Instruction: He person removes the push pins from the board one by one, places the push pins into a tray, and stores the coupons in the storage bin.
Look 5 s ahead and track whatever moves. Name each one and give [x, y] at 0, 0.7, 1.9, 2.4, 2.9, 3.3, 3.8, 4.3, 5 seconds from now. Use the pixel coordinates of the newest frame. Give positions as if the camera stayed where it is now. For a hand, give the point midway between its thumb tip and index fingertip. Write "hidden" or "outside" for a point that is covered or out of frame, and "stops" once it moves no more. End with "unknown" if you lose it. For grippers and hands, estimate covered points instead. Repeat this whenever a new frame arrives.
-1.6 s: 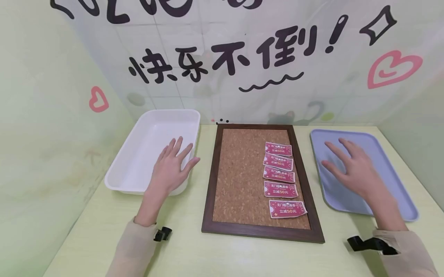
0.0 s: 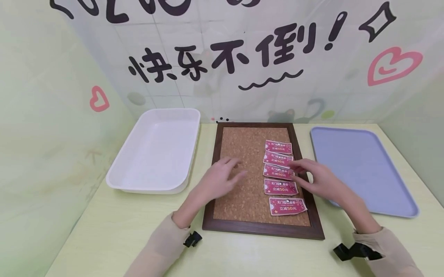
left hand: [246, 167] [268, 187] [274, 201] stops
right hand: [293, 174] [284, 191] [289, 201] stops

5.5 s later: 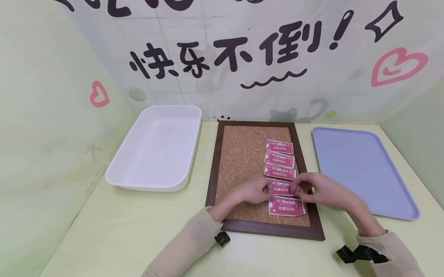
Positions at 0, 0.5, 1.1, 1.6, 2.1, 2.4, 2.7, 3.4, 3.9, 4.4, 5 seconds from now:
pink coupon: [287, 206] [283, 202] [268, 185] [245, 162] [210, 135] [195, 132] [186, 136] [179, 145] [176, 152] stops
small metal push pin: [293, 192] [301, 179] [311, 171] [318, 166] [325, 162] [327, 162] [332, 161] [345, 161] [349, 162] stops
left hand: [273, 199] [269, 195] [254, 180] [231, 162] [198, 142] [185, 140] [175, 143] [167, 151] [166, 155] stops
right hand: [297, 195] [305, 184] [315, 176] [322, 171] [328, 167] [331, 166] [336, 164] [350, 160] [354, 163] [355, 165] [354, 167]

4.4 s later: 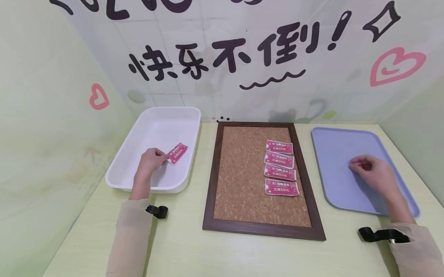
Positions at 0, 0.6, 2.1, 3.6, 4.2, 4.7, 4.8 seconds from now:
left hand: [165, 157] [165, 156] [175, 147] [223, 149] [247, 163] [261, 174] [264, 177]
right hand: [354, 164] [354, 166] [342, 157] [303, 166] [289, 178] [284, 184] [284, 185]

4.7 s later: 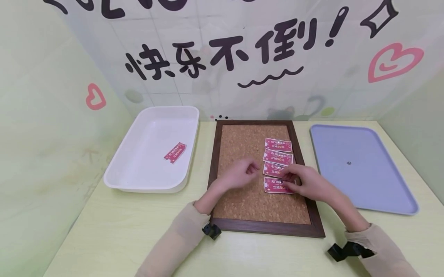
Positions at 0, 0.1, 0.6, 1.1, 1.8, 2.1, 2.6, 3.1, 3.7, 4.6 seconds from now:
small metal push pin: [280, 182] [280, 182] [280, 182] [279, 180] [279, 180] [279, 180] [279, 179] [279, 180] [280, 179] [291, 170]
left hand: [261, 172] [263, 175] [267, 180] [267, 181] [268, 184] [267, 184] [267, 184] [267, 184] [267, 184] [264, 179]
right hand: [284, 182] [283, 183] [282, 182] [281, 182] [281, 182] [281, 182] [281, 182] [282, 183] [283, 182] [296, 172]

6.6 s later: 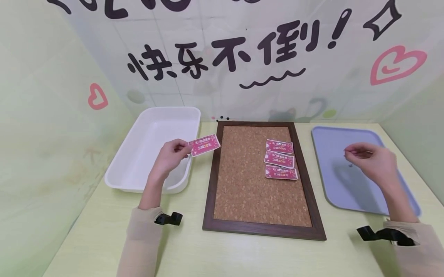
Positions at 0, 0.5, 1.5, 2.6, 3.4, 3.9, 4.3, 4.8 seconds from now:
pink coupon: [204, 145] [186, 142] [165, 144] [163, 150] stops
small metal push pin: [345, 152] [358, 157] [360, 164] [355, 165] stops
left hand: [191, 148] [173, 147] [154, 147] [153, 157] [149, 154] [157, 146] [174, 143] [199, 141]
right hand: [350, 154] [362, 159] [366, 165] [361, 167] [363, 162] [349, 153] [326, 154] [303, 158]

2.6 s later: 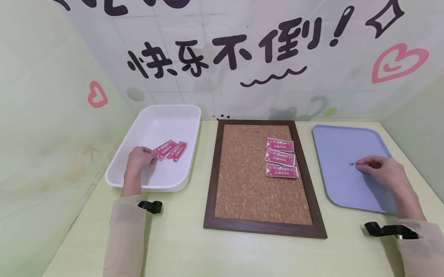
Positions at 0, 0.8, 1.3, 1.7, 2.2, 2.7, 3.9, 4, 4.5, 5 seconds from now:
left hand: [153, 155] [150, 152] [158, 144] [175, 141] [200, 140] [233, 148] [268, 165] [268, 166] stops
right hand: [361, 165] [364, 160] [350, 152] [327, 153] [304, 157] [287, 165] [283, 168] stops

